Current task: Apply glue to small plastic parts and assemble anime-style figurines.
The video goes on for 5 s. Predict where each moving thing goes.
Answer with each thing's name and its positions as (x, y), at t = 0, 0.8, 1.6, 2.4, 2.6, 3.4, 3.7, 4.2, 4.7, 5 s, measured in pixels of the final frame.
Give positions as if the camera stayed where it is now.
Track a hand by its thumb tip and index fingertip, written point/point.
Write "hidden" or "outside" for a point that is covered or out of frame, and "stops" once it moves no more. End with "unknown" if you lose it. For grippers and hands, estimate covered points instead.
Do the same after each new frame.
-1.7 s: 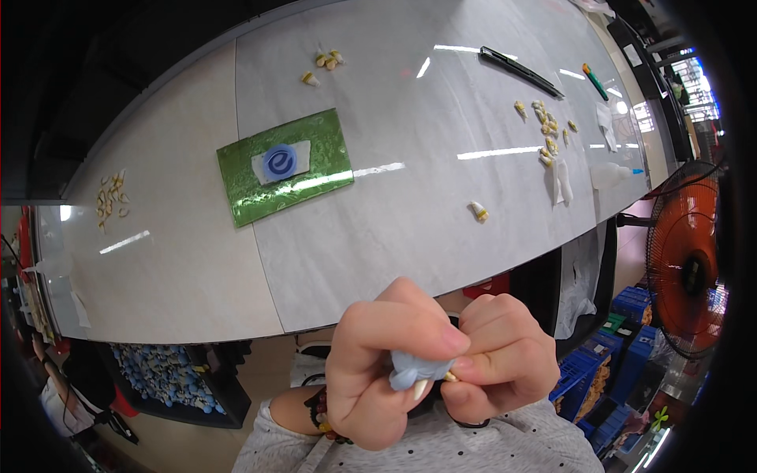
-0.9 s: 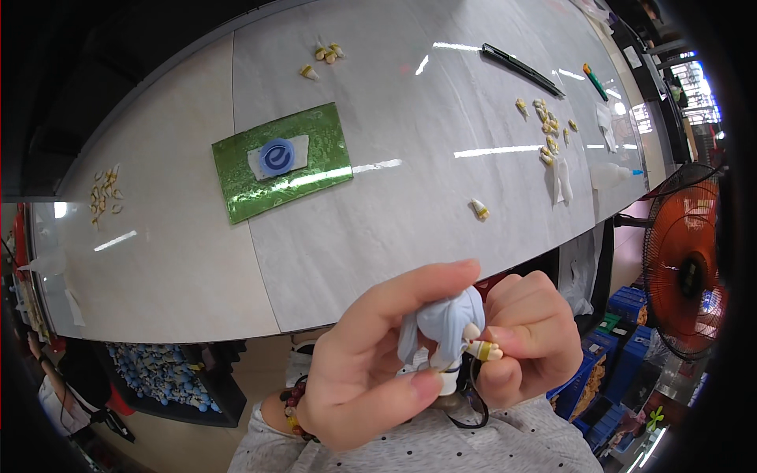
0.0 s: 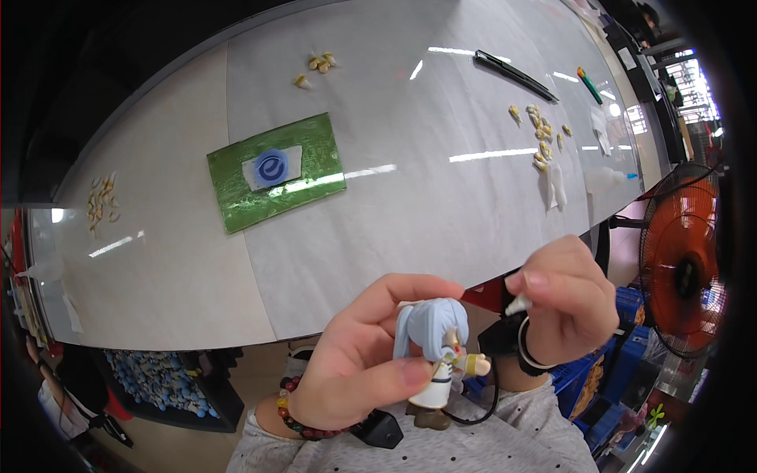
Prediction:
blue-haired anime figurine: (434, 358) (455, 374) (455, 385) (300, 373) (287, 369) (321, 385) (341, 394) (364, 401) (376, 404) (381, 401)
small white and gold figurine arm: (518, 304) (484, 363) hidden hidden hidden hidden hidden (322, 406) (321, 418) (315, 426)
left hand: (424, 364)/(429, 275) (453, 376)/(471, 318) (453, 397)/(476, 328) (270, 380)/(316, 313) (257, 373)/(303, 307) (286, 387)/(360, 326) (311, 395)/(379, 334) (350, 409)/(394, 336) (354, 428)/(400, 344) (360, 437)/(409, 350)
right hand: (512, 281)/(520, 264) (500, 354)/(493, 367) (501, 366)/(487, 375) (316, 169)/(295, 154) (307, 168)/(307, 161) (344, 378)/(322, 382) (383, 380)/(353, 394) (410, 387)/(379, 404) (416, 398)/(380, 419) (409, 405)/(385, 429)

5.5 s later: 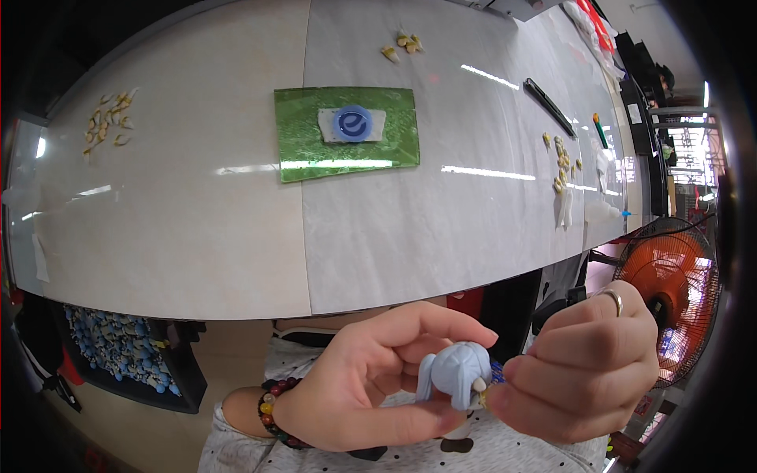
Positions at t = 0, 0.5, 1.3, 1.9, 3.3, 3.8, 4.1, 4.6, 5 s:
blue-haired anime figurine: (458, 384) (465, 391) (454, 389) (461, 384) (459, 355) (475, 332) (461, 304) (501, 325) (523, 325)
small white and gold figurine arm: (484, 399) hidden hidden hidden (485, 389) (480, 353) (460, 328) (499, 353) (523, 346)
left hand: (440, 431)/(471, 340) (454, 419)/(485, 340) (443, 411)/(489, 341) (457, 401)/(488, 321) (472, 405)/(428, 275) (487, 400)/(450, 263) (482, 351)/(438, 229) (493, 367)/(492, 217) (528, 352)/(529, 265)
right hand: (512, 365)/(494, 393) (522, 372)/(505, 391) (512, 362)/(511, 382) (522, 368)/(511, 378) (481, 367)/(500, 358) (541, 418)/(531, 411) outside (580, 419)/(578, 417) (513, 360)/(518, 316)

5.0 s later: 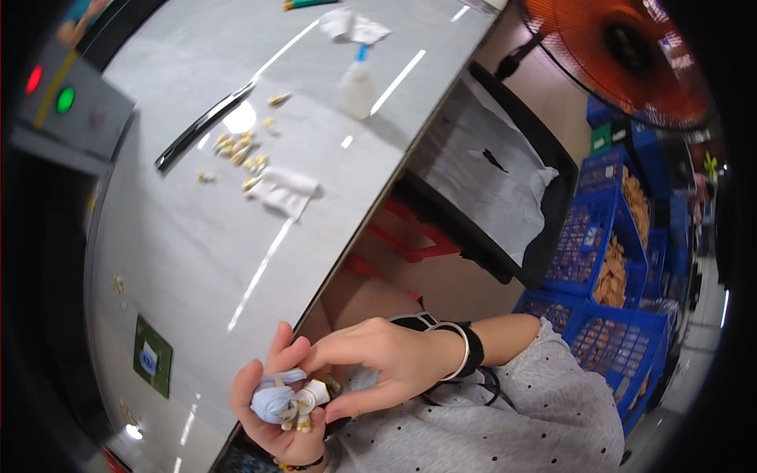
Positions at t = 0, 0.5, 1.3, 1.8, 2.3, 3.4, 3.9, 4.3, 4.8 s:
blue-haired anime figurine: (292, 400) (408, 316) (329, 333) (317, 345) (336, 332) (317, 336) (340, 352) (333, 375) (295, 393)
small white and gold figurine arm: (303, 420) (414, 338) hidden hidden hidden hidden hidden hidden hidden
black tray with torn white paper liner: (487, 175) (487, 175) (473, 162) (496, 184) (561, 283) (481, 256) (473, 271) stops
left hand: (325, 416)/(240, 357) (395, 384)/(346, 293) (300, 322)/(325, 306) (291, 335)/(311, 318) (311, 322)/(335, 307) (297, 325)/(314, 311) (311, 350)/(337, 329) (315, 380)/(327, 346) (286, 404)/(282, 371)
right hand: (337, 417)/(306, 378) (428, 332)/(412, 303) (538, 227)/(538, 228) (567, 272)/(568, 266) (540, 351)/(539, 351) (463, 298)/(460, 296) (436, 299)/(430, 301) (371, 348)/(345, 317) (321, 386)/(290, 357)

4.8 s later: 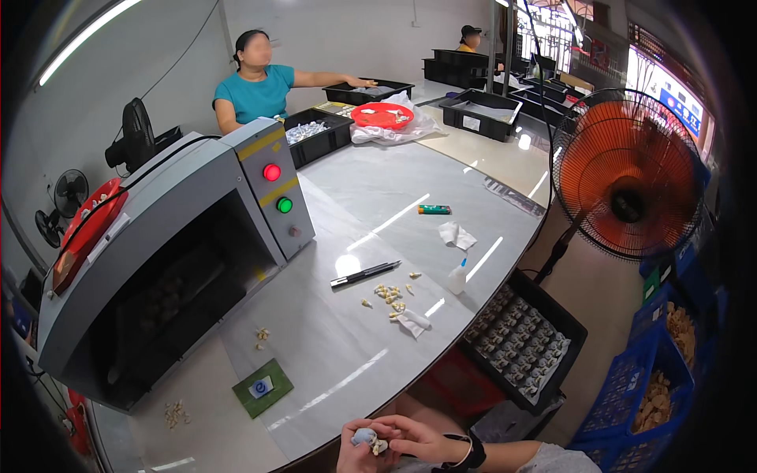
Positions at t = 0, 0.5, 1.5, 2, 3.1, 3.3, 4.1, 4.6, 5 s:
blue-haired anime figurine: (370, 441) (364, 435) (332, 419) (320, 406) (322, 406) (318, 407) (322, 408) (324, 405) (420, 356)
left hand: (367, 440)/(370, 422) (358, 436)/(366, 415) (310, 418)/(326, 399) (295, 407)/(325, 395) (299, 405)/(315, 392) (296, 407)/(313, 393) (297, 409)/(314, 391) (306, 406)/(324, 383) (299, 404)/(316, 381)
right hand: (390, 441)/(373, 422) (383, 442)/(368, 422) (355, 425)/(340, 401) (340, 416)/(327, 391) (534, 325)/(542, 311) (515, 354)/(529, 340) (360, 428)/(355, 405) (335, 420)/(335, 404) (414, 374)/(416, 353)

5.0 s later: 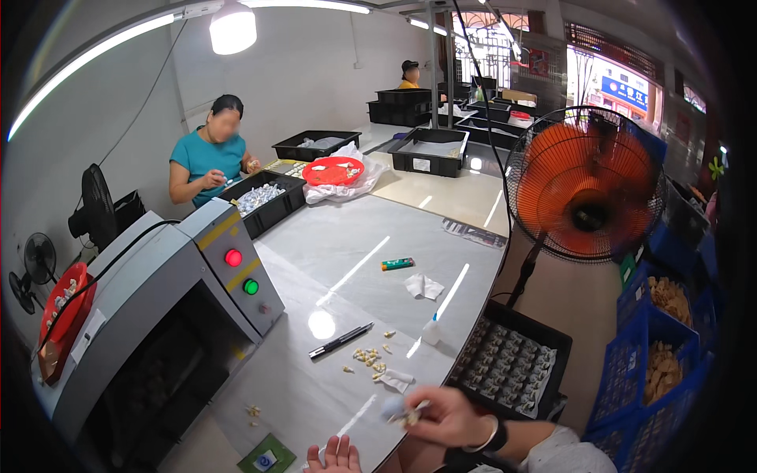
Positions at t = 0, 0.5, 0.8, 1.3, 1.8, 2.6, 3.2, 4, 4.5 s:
blue-haired anime figurine: (405, 413) (447, 166) (452, 161) (450, 282) (432, 283) stops
right hand: (404, 427)/(401, 409) (454, 173)/(458, 156) (461, 169)/(464, 151) (452, 291)/(458, 283) (437, 291)/(442, 282) (463, 342)/(466, 346) (376, 420)/(365, 418) (370, 428)/(361, 424) (371, 427)/(361, 423)

